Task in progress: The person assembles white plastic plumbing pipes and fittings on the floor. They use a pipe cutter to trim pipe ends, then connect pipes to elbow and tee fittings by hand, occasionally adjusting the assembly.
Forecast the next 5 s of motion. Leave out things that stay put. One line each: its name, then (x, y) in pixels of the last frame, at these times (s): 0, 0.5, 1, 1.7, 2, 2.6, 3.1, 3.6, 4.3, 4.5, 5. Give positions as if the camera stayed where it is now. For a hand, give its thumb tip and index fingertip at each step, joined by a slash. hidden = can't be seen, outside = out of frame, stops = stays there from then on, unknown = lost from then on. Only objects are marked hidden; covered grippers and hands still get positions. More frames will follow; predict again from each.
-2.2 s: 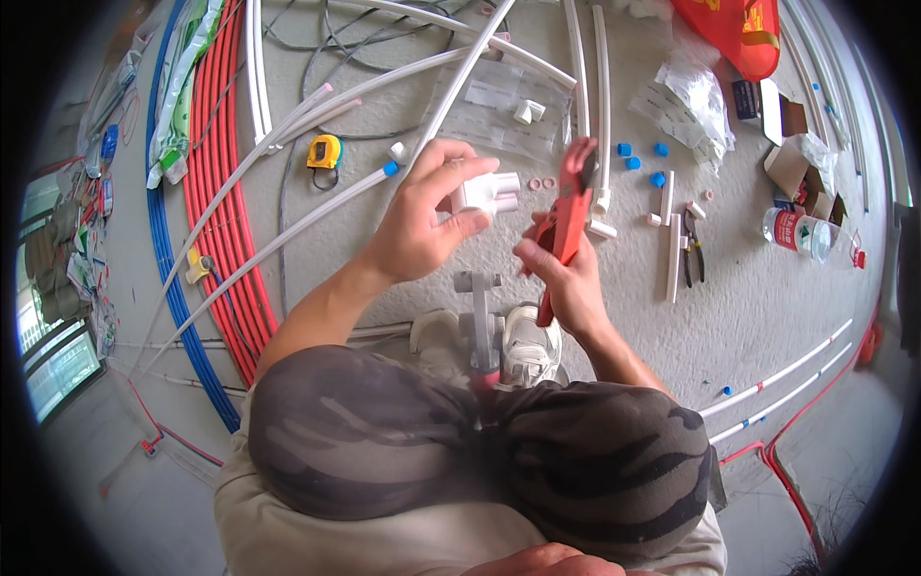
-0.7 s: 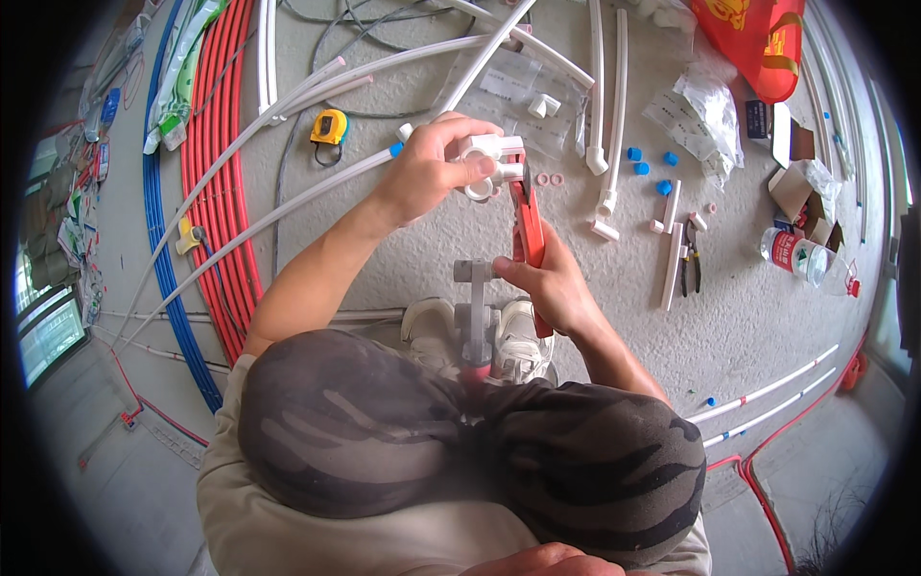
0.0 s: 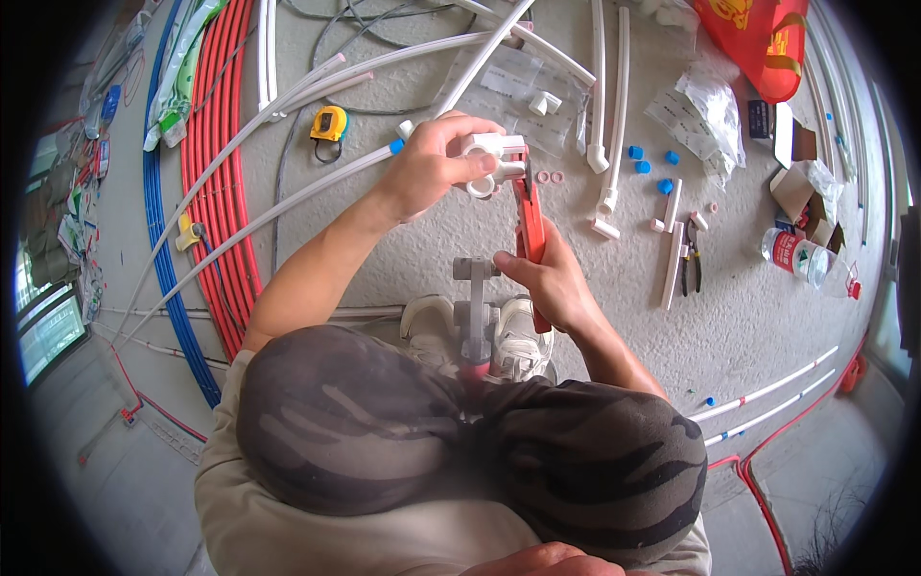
white tee fitting: (492, 160) (492, 160) (492, 161) (513, 179) (509, 179) stops
left hand: (494, 160)/(500, 137) (495, 162)/(500, 134) (495, 164)/(502, 142) (501, 207)/(520, 164) (503, 192)/(519, 165) (503, 187)/(526, 164) (505, 190)/(521, 168) (499, 189)/(518, 170) (504, 189)/(504, 176) (507, 188)/(506, 177) (505, 192)/(512, 180)
right hand: (500, 256)/(513, 221) (499, 257)/(517, 217) (499, 256)/(511, 223) (508, 252)/(531, 211) (506, 254)/(525, 211) (507, 256)/(526, 211) (506, 258)/(527, 210) (506, 260)/(522, 216) stops

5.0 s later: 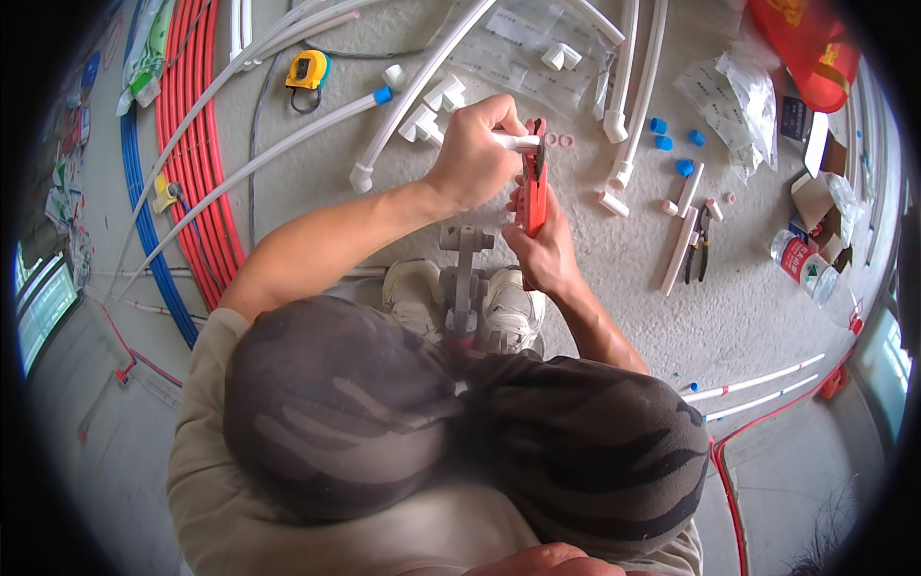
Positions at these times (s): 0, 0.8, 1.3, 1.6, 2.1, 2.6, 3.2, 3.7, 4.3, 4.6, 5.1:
red pipe cutter: (534, 186) (533, 184) (532, 188) (524, 185) (521, 186) (638, 186) (682, 183) (678, 220) stops
white tee fitting: (507, 141) (505, 139) (503, 149) (486, 152) (479, 171) (437, 170) (348, 155) (360, 164) (424, 217) (427, 230) (457, 227)
long white pipe with elbow: (427, 72) (427, 72) (427, 72) (427, 72) (427, 72) (427, 72) (466, 24) (479, 15) (764, 175) (748, 84) (761, 209)
left hand: (505, 155)/(515, 142) (508, 152)/(508, 143) (503, 158)/(508, 143) (491, 159)/(501, 143) (483, 174)/(499, 158) (448, 197)/(459, 146) (358, 161)/(346, 154) (383, 176)/(376, 159) (432, 225)/(440, 202) (451, 201)/(457, 208) (475, 226)/(495, 212)
right hand: (510, 229)/(517, 183) (508, 222)/(515, 183) (509, 217)/(518, 197) (496, 213)/(517, 195) (491, 203)/(520, 205) (608, 201)/(621, 209) (655, 196)/(704, 192) (585, 185)/(592, 168) (575, 183)/(578, 174) (560, 170)/(564, 160) (526, 233)/(529, 199)

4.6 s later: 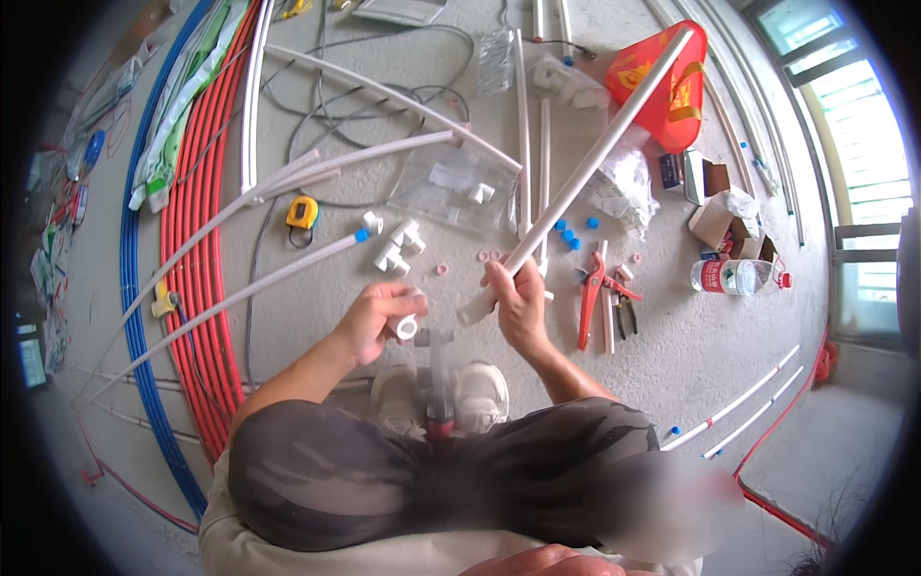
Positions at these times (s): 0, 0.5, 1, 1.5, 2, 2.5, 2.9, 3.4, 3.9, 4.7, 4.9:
white tee fitting: (404, 321) (426, 317) (430, 323) (372, 335) (394, 346) (399, 347) (403, 344) stops
long white pipe with elbow: (593, 161) (614, 226) (617, 364) (535, 392) (524, 386) (521, 370) (516, 369) (526, 363) (519, 356) (509, 353) (508, 354)
left hand: (420, 297)/(424, 305) (439, 312)/(451, 304) (442, 341)/(449, 318) (373, 336)/(381, 325) (389, 335)/(389, 339) (396, 337)/(393, 340) (399, 335)/(395, 337) (406, 337)/(400, 337) (409, 332)/(404, 338) stops
right hand: (490, 265)/(493, 260) (474, 305)/(472, 286) (475, 339)/(471, 313) (485, 333)/(481, 329) (476, 341)/(481, 362) (472, 346)/(477, 368) (471, 347)/(477, 372) (472, 348)/(482, 366) (482, 336)/(471, 363) (470, 338)/(475, 371) (469, 338)/(474, 372)

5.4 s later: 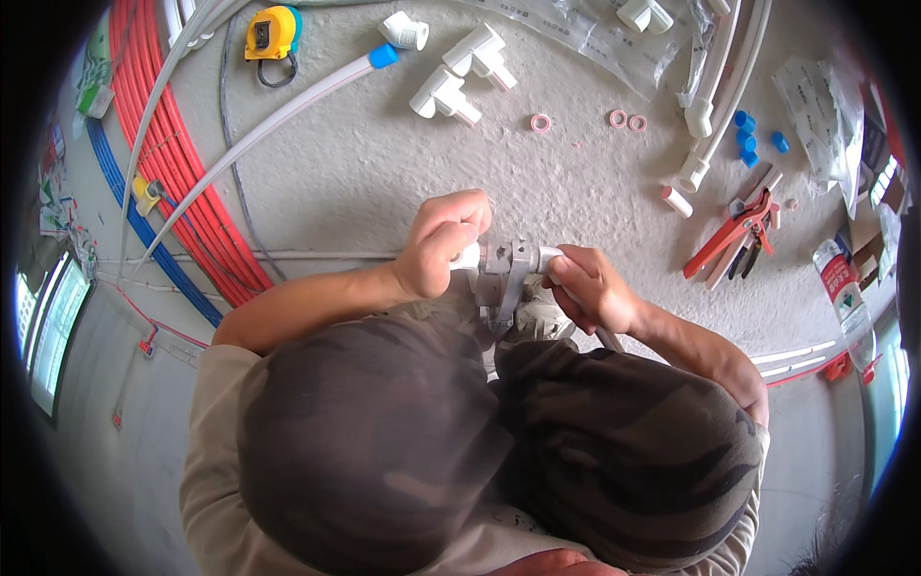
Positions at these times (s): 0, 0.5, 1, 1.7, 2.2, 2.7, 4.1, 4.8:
white tee fitting: (465, 256) (471, 252) (469, 230) (469, 243) (467, 247) (466, 245) (493, 291) (514, 298)
long white pipe with elbow: (609, 341) (615, 339) (620, 342) (614, 341) (612, 340) (610, 339) (653, 372) (632, 402)
left hand: (470, 232)/(456, 240) (476, 227)/(466, 236) (479, 203)/(469, 218) (479, 215)/(472, 230) (474, 219)/(464, 232) (477, 209)/(466, 229) (480, 259)/(467, 263) unknown
right hand: (556, 253)/(550, 288) (556, 244)/(551, 280) (558, 228)/(549, 268) (555, 237)/(549, 274) (553, 240)/(546, 282) (556, 238)/(550, 275) (668, 270)/(616, 264) (603, 297)/(564, 298)

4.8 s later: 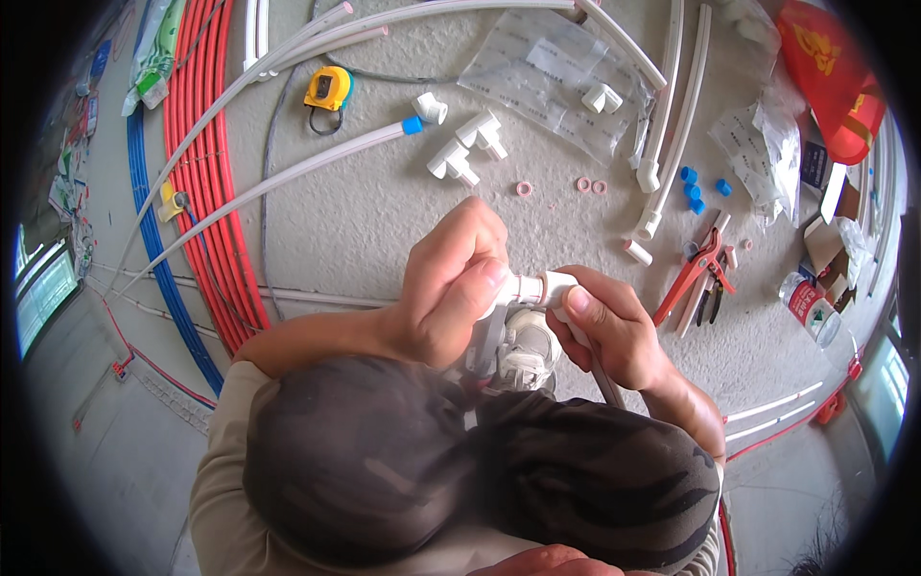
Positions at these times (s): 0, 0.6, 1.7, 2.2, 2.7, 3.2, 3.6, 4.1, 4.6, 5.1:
white tee fitting: (501, 290) (516, 292) (527, 301) (528, 305) (528, 297) (450, 181) (551, 435) (557, 486) (572, 477) (634, 407)
long white pipe with elbow: (609, 389) (609, 393) (562, 306) (562, 304) (679, 400) (834, 90) hidden hidden hidden (711, 223)
right hand: (570, 286)/(542, 309) (558, 290)/(537, 299) (550, 306)/(534, 304) (547, 309)/(536, 310) (542, 293)/(538, 304) (643, 394)/(709, 316) (866, 170)/(747, 107) (842, 452)/(770, 375) (858, 391)/(764, 329) (733, 119)/(688, 154)

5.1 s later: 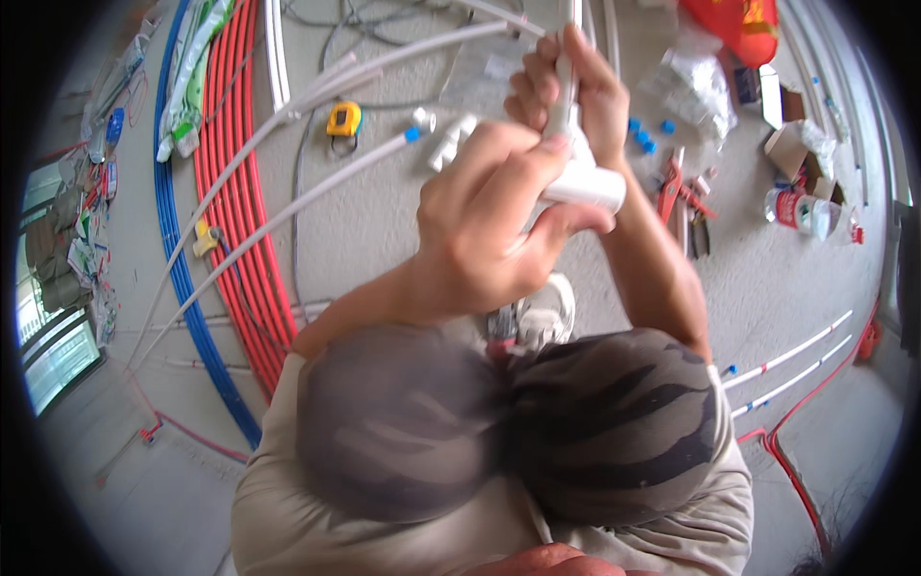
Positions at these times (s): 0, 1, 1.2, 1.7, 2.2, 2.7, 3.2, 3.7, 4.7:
white tee fitting: (583, 184) (565, 178) (564, 176) (528, 263) (516, 276) (483, 243) (466, 269) (465, 269) (511, 248)
long white pipe with elbow: (567, 65) (548, 125) (546, 124) (563, 16) outside outside outside outside (513, 15)
left hand: (595, 217)/(568, 149) (583, 222)/(546, 148) (582, 219)/(545, 143) (516, 270)/(506, 216) (491, 281)/(482, 214) (506, 232)/(499, 204) (480, 242)/(487, 224) (479, 236)/(484, 224) (504, 245)/(492, 226)
right hand: (578, 28)/(555, 54) (552, 34)/(534, 63) (549, 33)/(531, 62) (557, 8)/(530, 65) (539, 22)/(513, 73) (461, 64)/(463, 86) (428, 110)/(440, 121) (438, 107)/(442, 116) (497, 86)/(496, 110)

